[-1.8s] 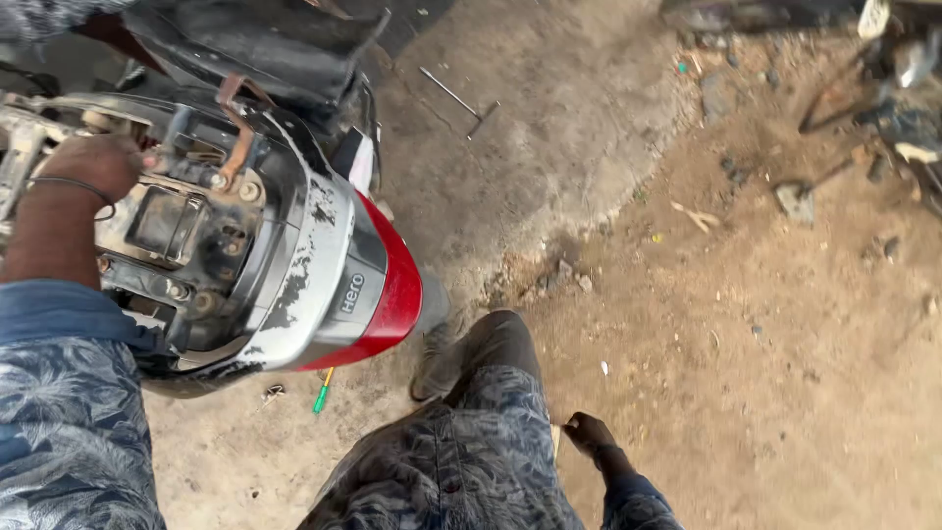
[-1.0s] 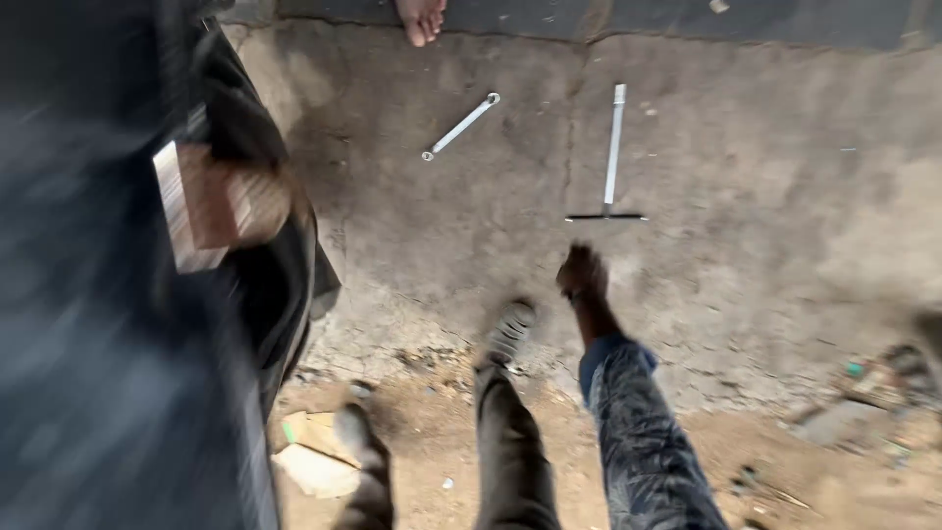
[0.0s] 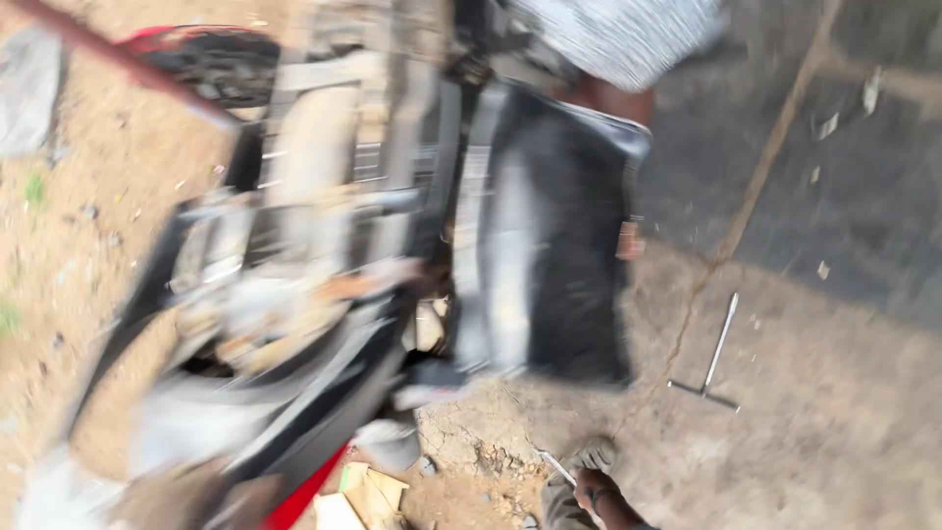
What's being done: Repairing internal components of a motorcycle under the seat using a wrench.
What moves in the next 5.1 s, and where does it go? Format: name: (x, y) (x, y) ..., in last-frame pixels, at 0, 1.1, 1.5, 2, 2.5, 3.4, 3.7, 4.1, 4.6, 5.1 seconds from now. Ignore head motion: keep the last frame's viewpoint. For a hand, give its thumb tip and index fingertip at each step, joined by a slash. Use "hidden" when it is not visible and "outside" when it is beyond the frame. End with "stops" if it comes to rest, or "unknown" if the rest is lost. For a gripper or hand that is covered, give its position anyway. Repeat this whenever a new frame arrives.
silver double-ended ring wrench: (574, 483) outside outside outside (218, 482) (367, 365) (434, 162) (378, 305) (366, 370) (178, 334)
left hand: outside/(258, 512) outside outside (168, 429)/(193, 412) (249, 358)/(242, 356) (443, 338)/(452, 307) (457, 339)/(474, 322) (451, 319)/(464, 309) (450, 344)/(451, 331) (403, 298)/(389, 278)
right hand: (575, 472)/(579, 481) outside outside outside outside (319, 410)/(317, 407) (294, 146)/(299, 122) (336, 340)/(334, 309) (334, 414)/(342, 389) outside

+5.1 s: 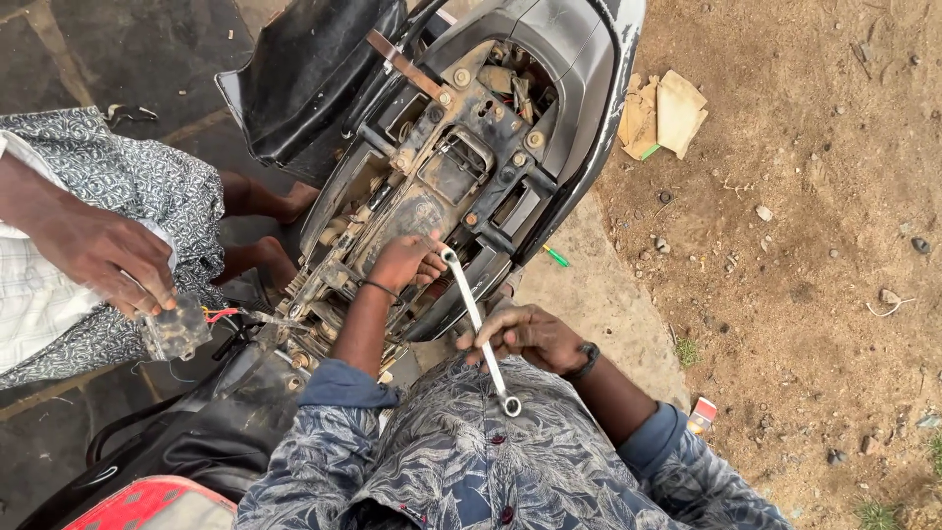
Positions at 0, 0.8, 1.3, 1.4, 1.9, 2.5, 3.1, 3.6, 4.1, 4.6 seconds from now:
silver double-ended ring wrench: (480, 330) (510, 246) (409, 244) (421, 258) (522, 271) (468, 302) (535, 270) (399, 234) (464, 278) (452, 161)
left hand: (436, 234)/(440, 250) (458, 221)/(453, 225) (469, 215)/(464, 208) (455, 222)/(455, 217) (458, 228)/(453, 228) (457, 235)/(454, 229) (477, 220)/(471, 220) (472, 211)/(469, 207) (483, 218)/(476, 222) (493, 212)/(494, 215)
right hand: (501, 339)/(480, 344) (519, 245)/(531, 246) (381, 261)/(377, 250) (409, 267)/(402, 268) (547, 282)/(544, 289) (466, 335)/(460, 343) (562, 286)/(557, 290) (412, 323)/(412, 335) (539, 322)/(536, 328) (539, 345)/(543, 338)

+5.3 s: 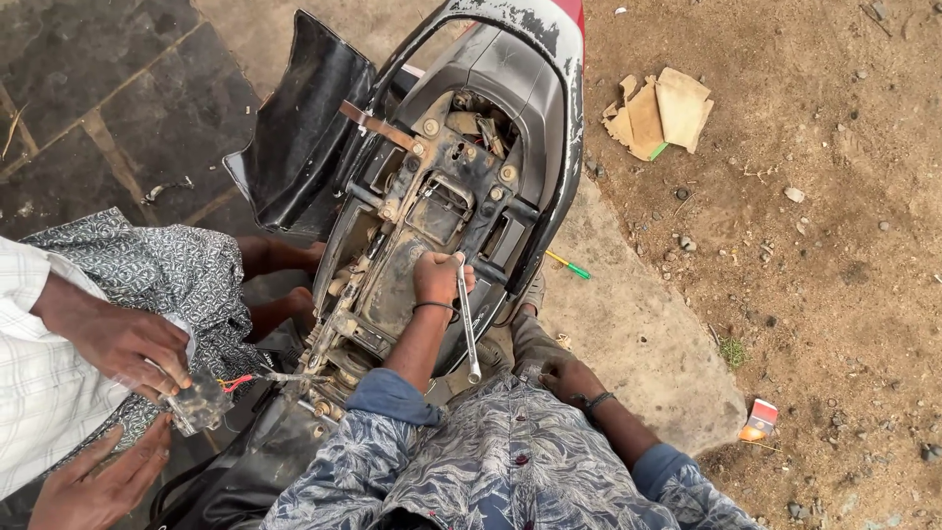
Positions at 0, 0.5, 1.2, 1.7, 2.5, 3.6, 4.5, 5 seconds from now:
silver double-ended ring wrench: (467, 318) (389, 249) (455, 308) (440, 306) (390, 243) (373, 244) (415, 255) (329, 296)
left hand: (461, 253)/(455, 258) (442, 266)/(442, 265) (460, 246)/(457, 248) (440, 253)/(441, 279) (354, 232)/(324, 229) (375, 293)/(372, 289) (382, 284)/(379, 277) (345, 364)/(342, 352)
right hand: (539, 376)/(545, 378) (552, 380)/(559, 373) (519, 351)/(520, 357) (458, 352)/(456, 341) (426, 260)/(424, 247) (352, 258)/(327, 219) (359, 295)/(368, 277) (341, 343)/(347, 331)

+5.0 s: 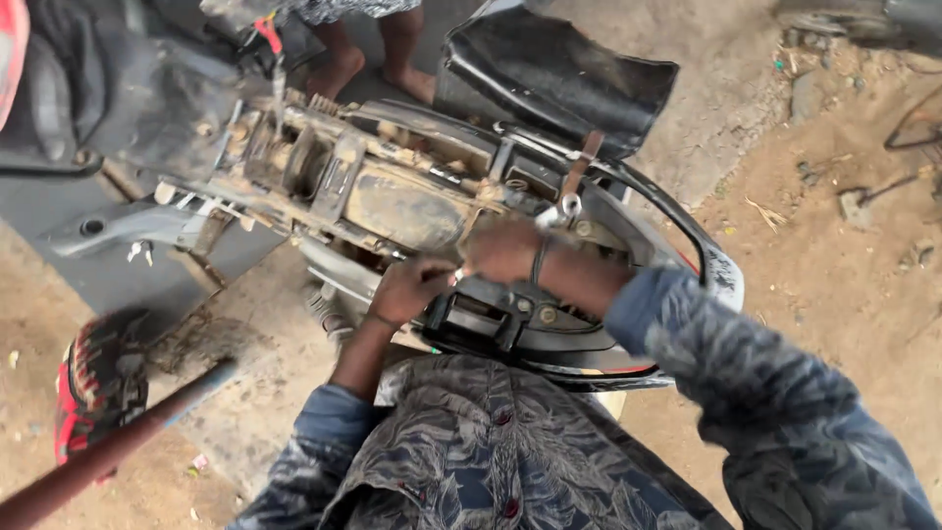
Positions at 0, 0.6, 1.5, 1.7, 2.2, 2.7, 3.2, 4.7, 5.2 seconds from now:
silver double-ended ring wrench: (512, 240) (458, 216) (501, 227) (516, 237) (571, 282) (604, 302) (806, 309) (631, 291) (639, 281)
left hand: (453, 282)/(450, 268) (471, 287)/(458, 277) (466, 278)/(464, 271) (476, 280)/(477, 275) (547, 230)/(551, 223) (602, 219)/(588, 206) (599, 219)/(644, 129) (614, 220)/(611, 208) (610, 222)/(619, 207)
right hand: (478, 273)/(485, 269) (466, 268)/(473, 250) (498, 245)/(509, 207) (505, 255)/(521, 219) (561, 258)/(566, 263) (613, 261)/(609, 264) (767, 285)/(818, 287) (630, 240)/(617, 255) (624, 229)/(618, 242)

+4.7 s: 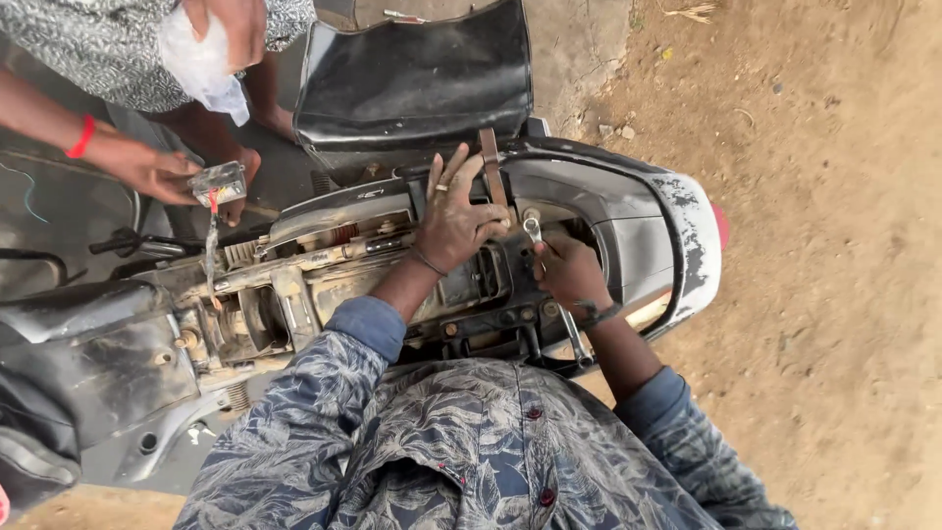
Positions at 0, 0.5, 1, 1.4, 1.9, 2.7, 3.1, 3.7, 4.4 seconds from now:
silver double-ended ring wrench: (558, 291) (563, 278) (519, 294) (497, 284) (531, 297) (468, 310) stops
left hand: (510, 231)/(503, 218) (510, 230)/(512, 214) (514, 241)/(523, 221) (514, 236)/(521, 217) (523, 232)/(512, 219) (516, 206)/(530, 137) (519, 204)/(528, 155) (529, 218)/(516, 139) (508, 191)/(499, 151)
right hand: (535, 245)/(531, 260) (527, 234)/(529, 246) (520, 238)/(515, 250) (529, 240)/(516, 242) (566, 245)/(554, 249) (509, 254)/(513, 230) (522, 245)/(516, 238) (520, 237)/(515, 231) (500, 240)/(507, 224)

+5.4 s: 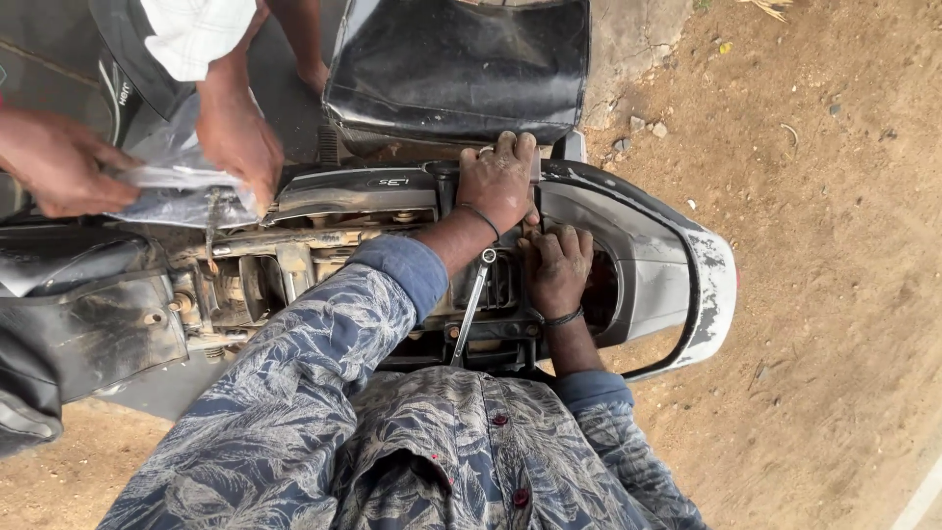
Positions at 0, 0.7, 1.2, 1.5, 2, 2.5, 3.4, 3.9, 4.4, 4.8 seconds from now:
silver double-ended ring wrench: (469, 314) (469, 314) (469, 314) (469, 314) hidden hidden (467, 306) (524, 293) (493, 281) (466, 277)
left hand: (529, 187)/(524, 142) (519, 192)/(521, 140) (531, 204)/(528, 138) (525, 186)/(530, 131) (532, 196)/(532, 128) (521, 191)/(534, 133) (518, 206)/(518, 111) (519, 217)/(509, 204) (524, 211)/(513, 189) (512, 214)/(507, 209)
right hand: (522, 235)/(533, 234) (521, 238)/(525, 230) (527, 239)/(530, 222) (524, 226)/(535, 217) (520, 237)/(530, 226) (522, 244)/(517, 226) (464, 270)/(476, 272) (514, 249)/(511, 254) (501, 249)/(486, 261) (482, 251)/(460, 259)

